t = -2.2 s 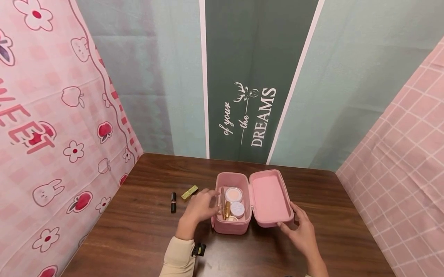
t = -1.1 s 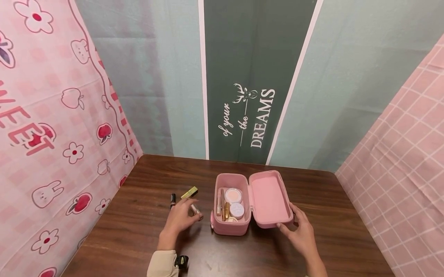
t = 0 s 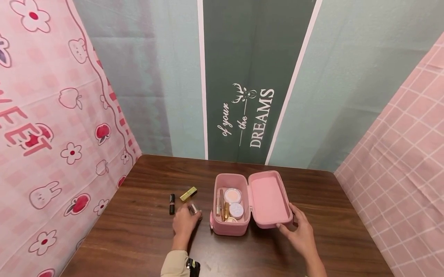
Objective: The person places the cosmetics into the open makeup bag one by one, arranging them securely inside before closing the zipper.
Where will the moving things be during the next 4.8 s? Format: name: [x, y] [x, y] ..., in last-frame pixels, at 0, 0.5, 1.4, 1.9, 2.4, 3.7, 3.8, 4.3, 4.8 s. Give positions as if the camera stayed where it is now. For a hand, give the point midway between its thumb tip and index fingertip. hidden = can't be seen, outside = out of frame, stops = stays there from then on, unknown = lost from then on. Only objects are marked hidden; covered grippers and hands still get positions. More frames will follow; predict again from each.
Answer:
silver lipstick tube: [195, 209] [196, 207] [196, 201] [201, 197] [210, 194] [221, 195] [221, 196] [222, 203] [222, 204]
left hand: [199, 212] [201, 214] [200, 207] [205, 203] [214, 201] [224, 194] [223, 193] [224, 192] [227, 198]

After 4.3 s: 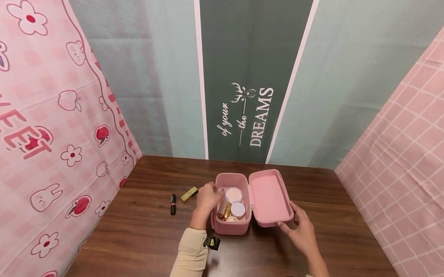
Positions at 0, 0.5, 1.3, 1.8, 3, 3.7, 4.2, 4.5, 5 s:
left hand: [224, 192] [228, 197] [215, 204] [208, 205] [196, 201] stops

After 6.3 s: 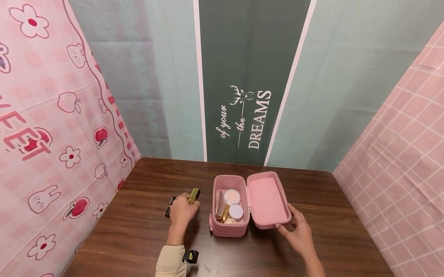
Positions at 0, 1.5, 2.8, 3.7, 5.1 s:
gold and black square lipstick: [194, 195] [210, 193] [222, 199] [227, 190] [227, 190]
left hand: [197, 202] [214, 202] [221, 200] [220, 204] [200, 204]

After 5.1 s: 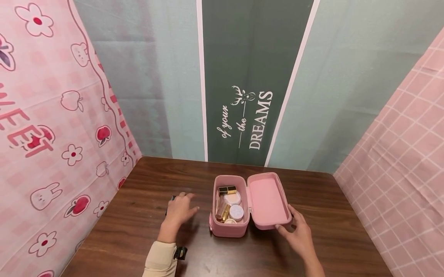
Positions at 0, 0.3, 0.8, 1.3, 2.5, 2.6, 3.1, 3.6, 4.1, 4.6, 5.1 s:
slim black lipstick: [171, 204] [171, 204] [171, 204] [171, 204] [171, 203] [171, 202] [171, 200] [173, 200] [177, 199] [183, 198] [193, 198]
left hand: [200, 204] [195, 205] [187, 204] [181, 200] [172, 208] [172, 208] [174, 205] [176, 205] [181, 204] [187, 205] [196, 206]

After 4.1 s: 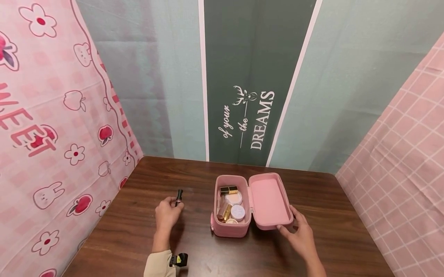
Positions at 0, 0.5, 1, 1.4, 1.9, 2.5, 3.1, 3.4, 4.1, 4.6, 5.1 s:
slim black lipstick: [178, 199] [185, 198] [195, 198] [202, 197] [208, 195] [215, 191] [221, 201] stops
left hand: [182, 204] [188, 205] [197, 206] [205, 204] [211, 200] [220, 197] [221, 200] [222, 201] [225, 213] [223, 219] [222, 220]

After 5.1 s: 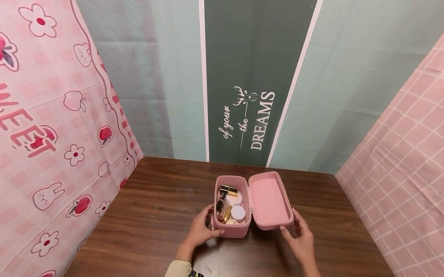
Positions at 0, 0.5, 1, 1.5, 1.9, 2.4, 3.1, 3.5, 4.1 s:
pink makeup case with hinged lid: [250, 205] [250, 205] [250, 203] [249, 202] [247, 202] [242, 202] [236, 201] stops
right hand: [293, 221] [292, 219] [293, 218] [290, 215] [287, 207] [276, 203] [255, 205] [243, 210] [234, 219]

